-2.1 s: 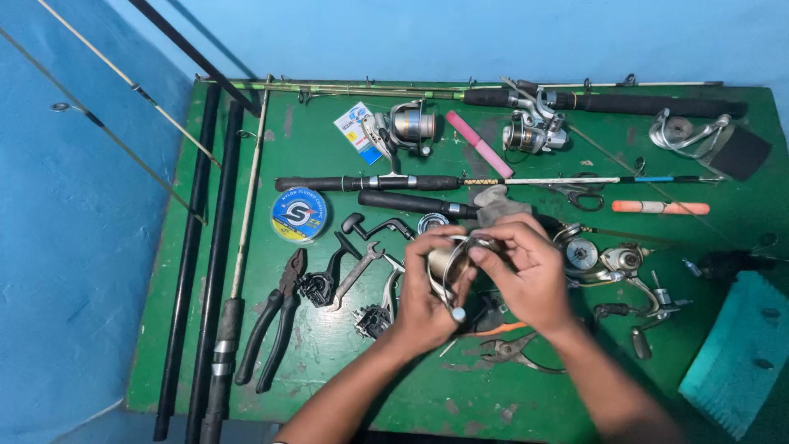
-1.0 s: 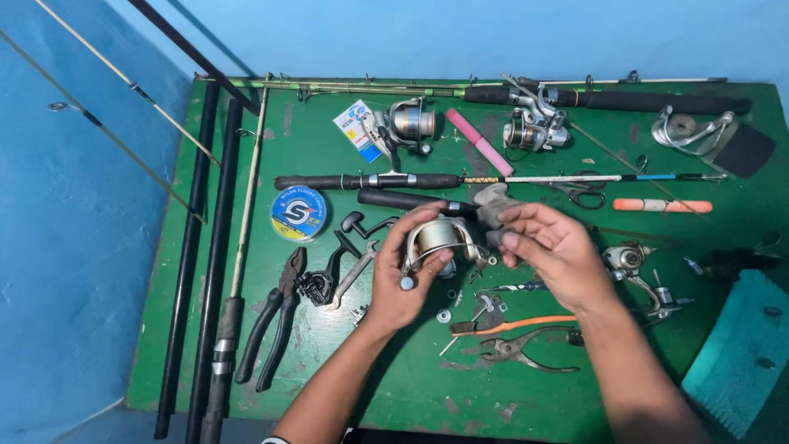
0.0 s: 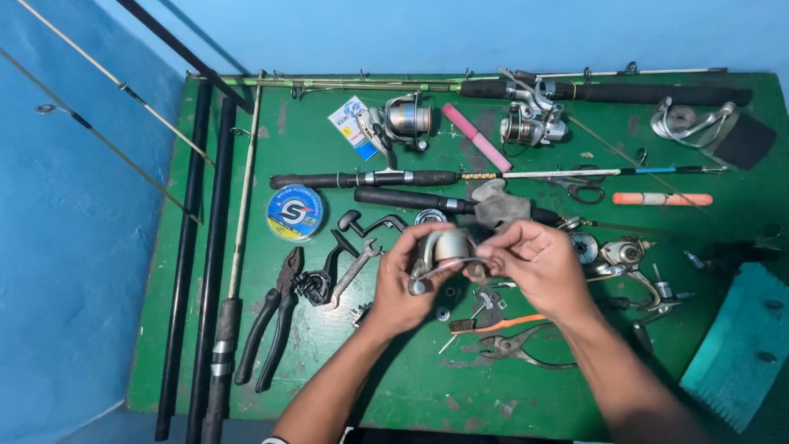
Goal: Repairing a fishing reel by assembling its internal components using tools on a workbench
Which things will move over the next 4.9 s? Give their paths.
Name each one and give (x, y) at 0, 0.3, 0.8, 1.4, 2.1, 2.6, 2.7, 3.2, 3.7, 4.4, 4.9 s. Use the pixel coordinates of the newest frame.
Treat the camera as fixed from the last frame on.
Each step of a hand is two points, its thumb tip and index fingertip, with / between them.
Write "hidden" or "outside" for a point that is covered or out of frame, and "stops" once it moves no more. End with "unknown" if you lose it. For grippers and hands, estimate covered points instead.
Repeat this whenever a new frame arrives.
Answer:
silver fishing reel rotor with bail wire: (450, 250) (450, 246) (454, 252) (455, 249) (453, 251) (462, 268) (463, 266) (476, 252) (463, 259) (460, 260) (451, 262)
small dark piece of sandpaper: (478, 260) (477, 262) (483, 253) (491, 242) (490, 223) (489, 244) (490, 244) hidden hidden hidden hidden
left hand: (470, 266)/(452, 223) (467, 260)/(451, 220) (472, 265)/(456, 225) (470, 261)/(452, 222) (468, 261)/(451, 219) (476, 288)/(475, 274) (476, 286)/(479, 270) (479, 311)/(465, 222) (476, 284)/(458, 233) (471, 272)/(450, 245) (474, 276)/(436, 271)
right hand: (479, 254)/(484, 248) (475, 260)/(483, 256) (476, 252)/(480, 250) (491, 231)/(494, 228) (503, 228)/(502, 212) (496, 251)/(486, 246) (498, 249)/(489, 242) (519, 234)/(515, 229) (508, 235)/(505, 232) (486, 251)/(496, 248) (471, 266)/(479, 262)

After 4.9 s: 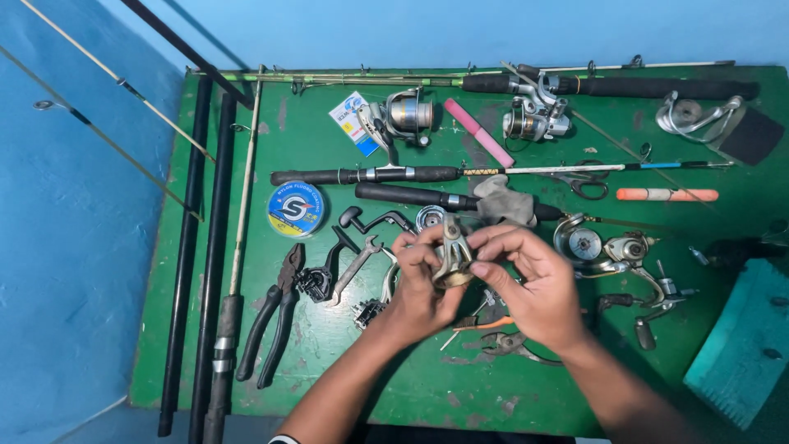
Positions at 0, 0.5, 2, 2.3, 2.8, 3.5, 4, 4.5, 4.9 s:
silver fishing reel rotor with bail wire: (452, 259) (451, 262) (454, 260) (454, 263) (439, 268) (462, 288) (451, 296) (452, 303) (457, 309)
small dark piece of sandpaper: hidden hidden hidden (469, 254) (494, 243) (474, 259) (485, 265) hidden hidden
left hand: (475, 273)/(437, 267) (478, 280)/(459, 255) (479, 273)/(457, 260) (480, 274)/(455, 263) (480, 286)/(456, 268) (484, 302)/(463, 294) (489, 313)/(457, 303) (469, 331)/(445, 312) (469, 336)/(452, 318)
right hand: (473, 263)/(481, 258) (466, 272)/(474, 264) (471, 269)/(483, 261) (472, 260)/(481, 258) (506, 248)/(511, 225) (481, 254)/(493, 260) (491, 263)/(492, 258) (478, 287)/(486, 281) (481, 299)/(482, 288)

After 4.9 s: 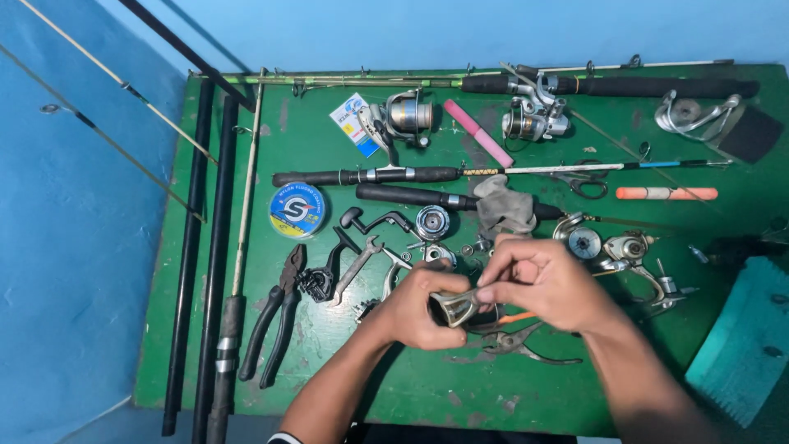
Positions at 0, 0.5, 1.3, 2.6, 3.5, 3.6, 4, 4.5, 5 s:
silver fishing reel rotor with bail wire: (455, 306) (454, 306) (454, 306) (451, 267) (457, 285) stops
small dark piece of sandpaper: hidden hidden (497, 285) (480, 254) (463, 256) (464, 256) (467, 253) (465, 259) (465, 261)
left hand: (467, 333)/(450, 315) (462, 333)/(454, 314) (460, 337)/(454, 318) (482, 281)/(453, 218) (491, 294)/(468, 239) (489, 293)/(467, 242) stops
right hand: (478, 295)/(479, 285) (469, 298)/(471, 290) (495, 281)/(495, 274) (486, 249)/(477, 241) (473, 258)/(478, 254) (470, 263)/(476, 259) (472, 254)/(479, 250) (469, 264)/(479, 263) (468, 270)/(476, 264)

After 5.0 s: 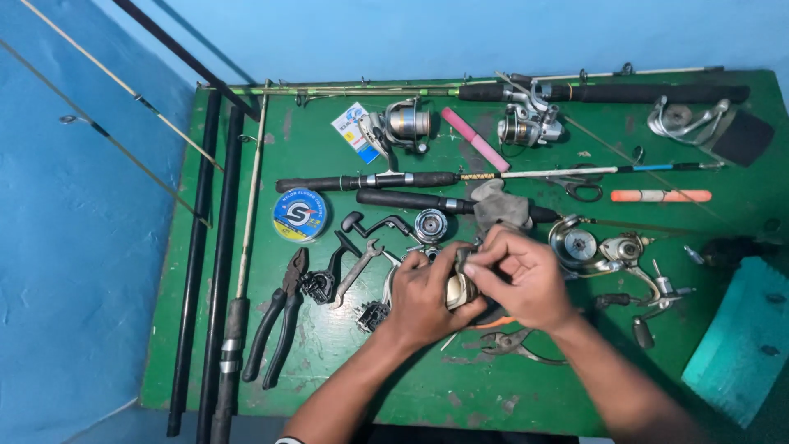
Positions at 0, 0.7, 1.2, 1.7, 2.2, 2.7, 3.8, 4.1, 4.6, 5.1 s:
silver fishing reel rotor with bail wire: (460, 286) (461, 289) (460, 283) (459, 277) (443, 268) (447, 268) (450, 270) (446, 270) (453, 275) (454, 279)
small dark piece of sandpaper: (464, 260) (467, 261) (466, 252) (466, 249) (499, 250) (498, 230) (498, 241) (498, 232) (481, 242) (473, 250)
left hand: (485, 291)/(468, 246) (485, 290)/(472, 246) (484, 290)/(468, 244) (483, 288)/(467, 241) (466, 276)/(450, 226) (470, 279)/(458, 228) (483, 289)/(463, 227) (478, 289)/(457, 222) (487, 291)/(462, 233) (485, 286)/(463, 254)
right hand: (467, 268)/(474, 263) (472, 272)/(478, 265) (474, 250)/(475, 251) (478, 243)/(479, 237) (498, 241)/(480, 242) (493, 248)/(488, 224) (494, 241)/(492, 231) (502, 238)/(512, 214) (481, 246)/(481, 221) (479, 239)/(477, 238)

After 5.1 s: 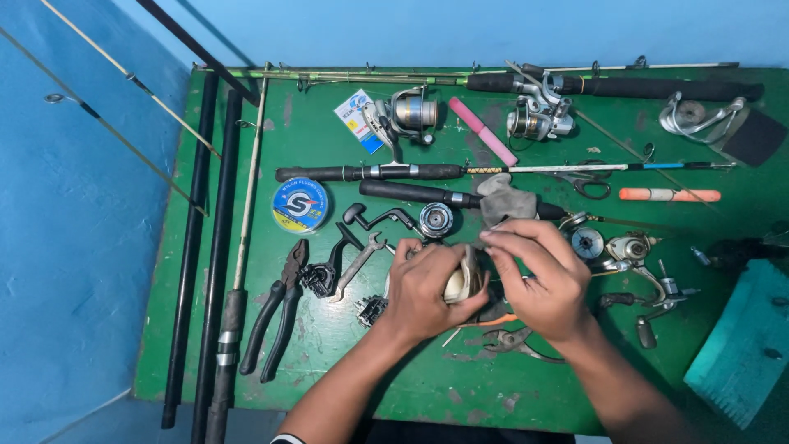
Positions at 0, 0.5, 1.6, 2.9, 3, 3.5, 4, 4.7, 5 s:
silver fishing reel rotor with bail wire: (461, 279) (455, 279) (461, 285) (456, 283) (454, 282) (454, 283) (449, 295) (444, 279) (446, 278)
small dark piece of sandpaper: (482, 249) (471, 251) (474, 260) (470, 257) hidden hidden hidden (464, 255) (466, 253)
left hand: (491, 285)/(470, 252) (480, 285)/(466, 260) (486, 299)/(454, 288) (481, 296)/(449, 286) (480, 293)/(450, 284) (477, 297)/(448, 286) (478, 316)/(444, 308) (475, 293)/(445, 290) (474, 288)/(447, 291)
right hand: (489, 238)/(487, 237) (497, 251)/(469, 252) (499, 253)/(471, 259) (498, 249)/(467, 253) (497, 255)/(466, 263) (495, 250)/(468, 255) (501, 232)/(492, 229) (472, 281)/(464, 269) (484, 271)/(470, 264)

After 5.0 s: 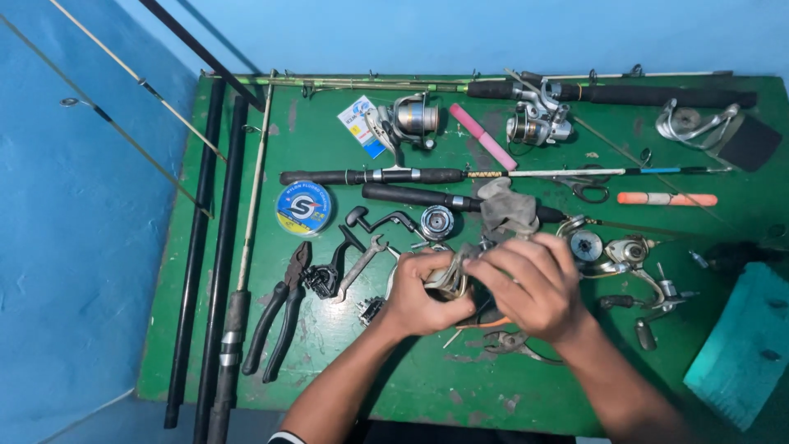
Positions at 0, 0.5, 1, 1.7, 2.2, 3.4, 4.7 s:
silver fishing reel rotor with bail wire: (448, 280) (437, 278) (415, 264) (407, 259) (407, 247) (403, 243) (420, 265)
left hand: (475, 291)/(449, 293) (466, 295)/(456, 292) (432, 288)/(448, 270) (379, 244)/(454, 242) (374, 233)/(429, 233) (371, 229)/(430, 232) (455, 266)/(445, 257)
right hand: (485, 273)/(471, 266) (534, 207)/(527, 208) (539, 248)/(531, 246) (536, 258)/(533, 253) (536, 254)/(547, 256) (530, 266)/(538, 255) (539, 301)/(540, 294)

